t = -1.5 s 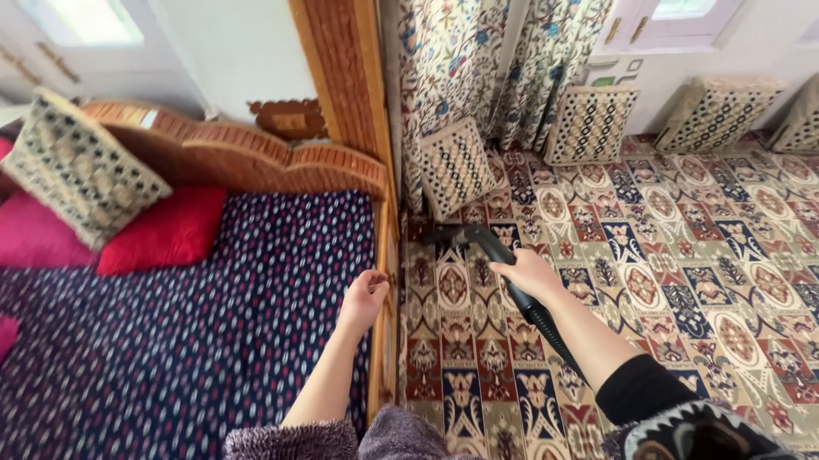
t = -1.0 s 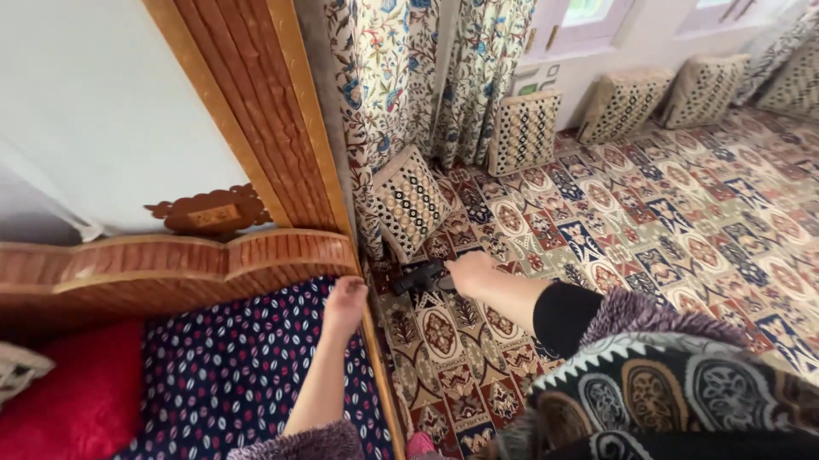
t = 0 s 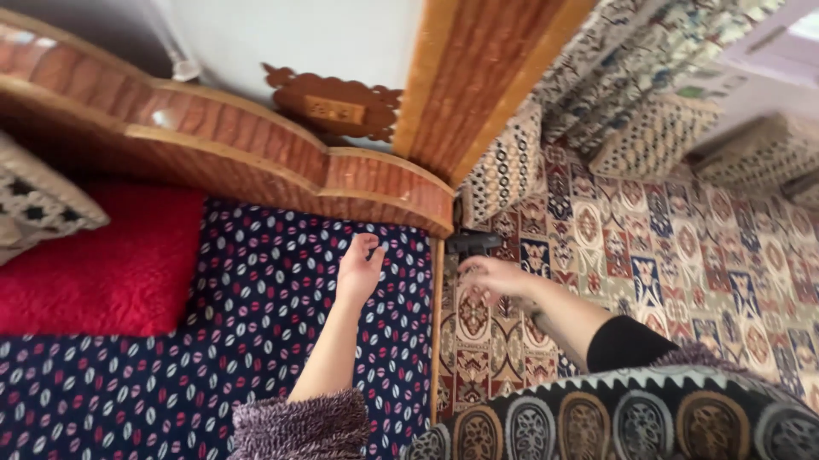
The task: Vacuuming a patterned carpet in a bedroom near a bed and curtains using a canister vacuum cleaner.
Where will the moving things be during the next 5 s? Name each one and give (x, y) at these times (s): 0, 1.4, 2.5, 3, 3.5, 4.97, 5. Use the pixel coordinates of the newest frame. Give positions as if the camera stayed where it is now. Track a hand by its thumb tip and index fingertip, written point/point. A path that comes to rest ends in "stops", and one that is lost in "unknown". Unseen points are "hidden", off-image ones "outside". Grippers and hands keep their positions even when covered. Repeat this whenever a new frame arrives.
vacuum wand with black floor nozzle: (479, 253) (442, 267) (524, 371) (570, 370) outside outside outside
left hand: (381, 250)/(375, 241) (356, 215)/(334, 185) (602, 443)/(621, 414) (599, 434)/(612, 401) outside outside outside
right hand: (464, 279)/(460, 269) (377, 198)/(359, 173) outside outside outside/(640, 452) outside outside

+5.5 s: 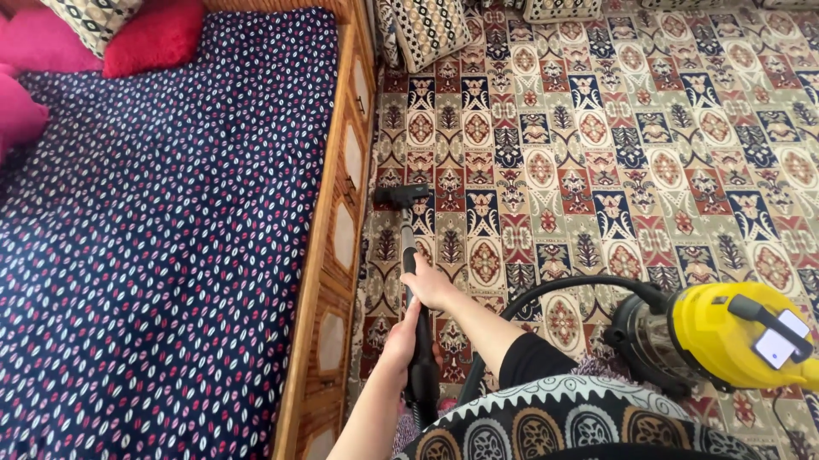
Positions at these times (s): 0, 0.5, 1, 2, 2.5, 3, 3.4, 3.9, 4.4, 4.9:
vacuum wand with black floor nozzle: (409, 256) (402, 352) outside outside (385, 400) (398, 242) (399, 192) (400, 297) outside (410, 362)
left hand: (419, 297)/(437, 336) (412, 405)/(426, 450) outside outside outside (417, 312)/(412, 308) (414, 250)/(410, 248) (425, 362)/(419, 362) outside outside
right hand: (403, 273)/(416, 251) (395, 365)/(403, 338) outside outside outside (390, 326)/(400, 317) (389, 264)/(393, 260) (395, 390)/(397, 377) outside outside

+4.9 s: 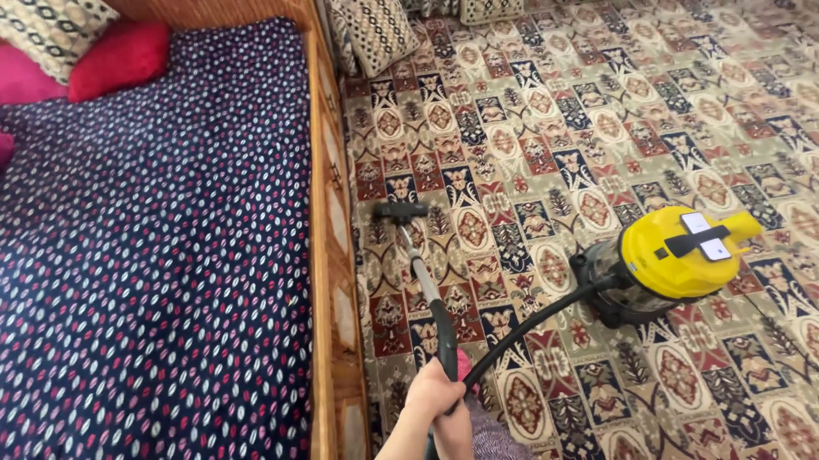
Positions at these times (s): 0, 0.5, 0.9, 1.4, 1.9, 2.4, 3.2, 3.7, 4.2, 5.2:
vacuum wand with black floor nozzle: (429, 289) (421, 148) (410, 116) (437, 185) (475, 333) (480, 334) (451, 172) (453, 118) (474, 195) (506, 309)
left hand: (461, 387)/(449, 377) (442, 200)/(437, 202) (426, 153)/(420, 155) (469, 215)/(446, 230) (508, 383)/(495, 381) (518, 417)/(508, 412) (477, 219)/(475, 223) (480, 156)/(470, 167) (508, 240)/(502, 248) (552, 403)/(544, 397)
right hand: (429, 405)/(441, 392) (418, 204)/(422, 207) (410, 160)/(410, 162) (455, 236)/(449, 251) (496, 410)/(487, 424) (500, 440)/(492, 446) (470, 238)/(464, 250) (464, 169)/(458, 171) (503, 267)/(493, 277) (537, 419)/(522, 418)

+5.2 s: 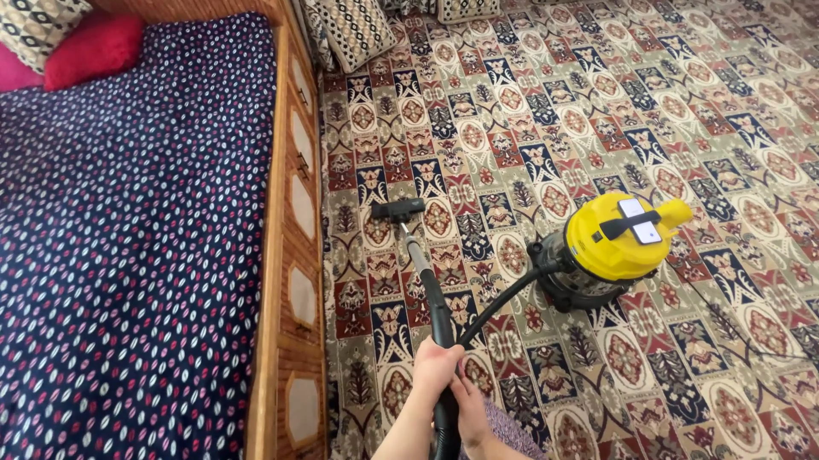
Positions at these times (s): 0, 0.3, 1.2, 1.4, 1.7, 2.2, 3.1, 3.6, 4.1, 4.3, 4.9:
vacuum wand with black floor nozzle: (426, 275) (404, 218) (409, 118) (423, 149) (451, 222) (488, 305) (477, 181) (487, 121) (507, 155) (526, 162) (542, 177)
left hand: (456, 356)/(450, 351) (433, 277)/(428, 278) (432, 150)/(427, 160) (445, 189)/(442, 195) (477, 268)/(472, 274) (529, 349)/(519, 348) (506, 237)/(499, 238) (516, 171)/(511, 172) (535, 194)/(521, 203) (553, 204)/(537, 214) (569, 208)/(549, 214)
right hand: (450, 374)/(439, 375) (426, 300)/(421, 306) (420, 168)/(413, 175) (439, 207)/(433, 220) (467, 284)/(456, 307) (509, 362)/(500, 379) (497, 252)/(486, 257) (508, 175)/(502, 185) (517, 194)/(509, 210) (539, 200)/(527, 218) (554, 212)/(543, 228)

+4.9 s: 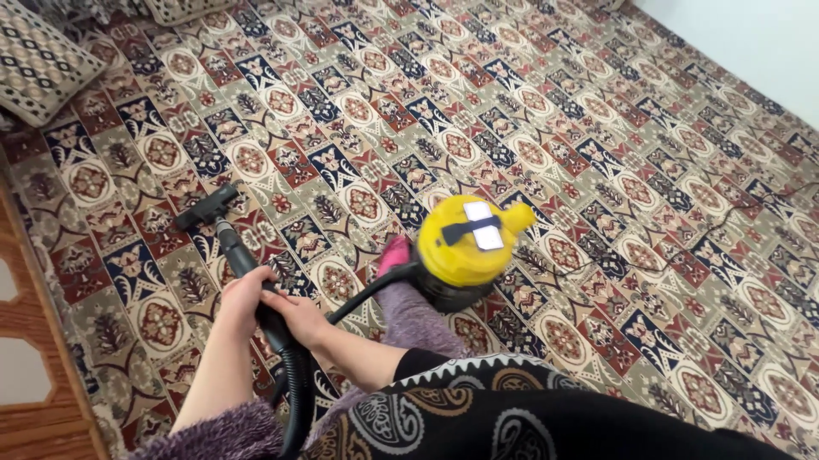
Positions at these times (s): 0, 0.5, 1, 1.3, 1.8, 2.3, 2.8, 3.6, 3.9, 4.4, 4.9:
vacuum wand with black floor nozzle: (237, 253) (242, 242) (316, 284) (430, 352) (442, 339) (404, 295) (395, 273) (258, 160) (227, 142) (333, 203) (490, 318)
left hand: (288, 278)/(278, 285) (308, 268)/(304, 276) (387, 318)/(384, 325) (502, 391)/(495, 397) (535, 419)/(526, 421) (509, 375)/(499, 371) (511, 331)/(506, 337) (307, 204)/(303, 209) (280, 173)/(282, 187) (388, 241)/(386, 251) (548, 348)/(542, 354)
right hand: (263, 296)/(268, 313) (261, 292)/(276, 294) (379, 333)/(385, 361) (497, 410)/(497, 442) (521, 436)/outside (494, 394)/(491, 399) (524, 354)/(510, 349) (304, 219)/(310, 235) (260, 192)/(267, 208) (386, 255)/(390, 278) (565, 382)/(550, 411)

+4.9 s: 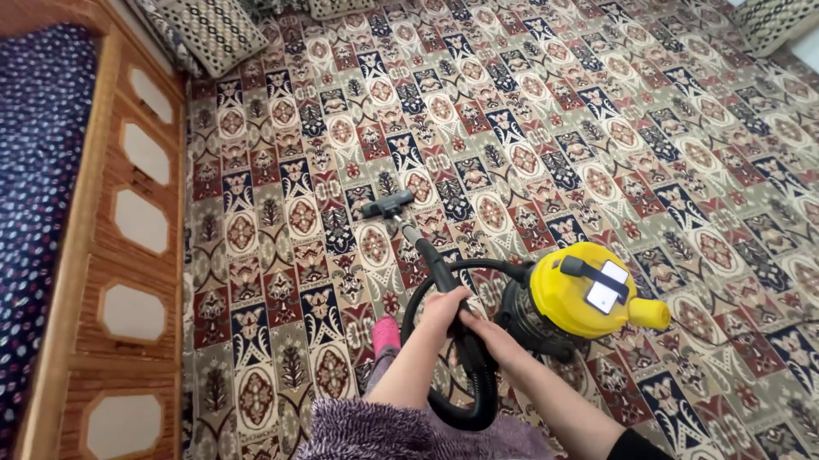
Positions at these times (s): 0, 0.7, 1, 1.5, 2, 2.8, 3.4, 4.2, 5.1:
vacuum wand with black floor nozzle: (426, 252) (427, 231) (394, 159) (354, 89) (390, 126) (484, 240) (442, 139) (426, 81) (485, 193)
left hand: (470, 294)/(467, 302) (479, 303)/(473, 297) (429, 215)/(426, 220) (380, 133)/(375, 142) (423, 170)/(419, 181) (530, 316)/(526, 318) (470, 189)/(466, 193) (463, 119)/(460, 130) (530, 257)/(523, 259)
right hand: (459, 310)/(447, 335) (458, 325)/(464, 311) (409, 219)/(418, 221) (354, 128)/(365, 125) (405, 177)/(405, 179) (513, 340)/(510, 329) (455, 198)/(460, 197) (445, 134)/(446, 131) (511, 264)/(509, 263)

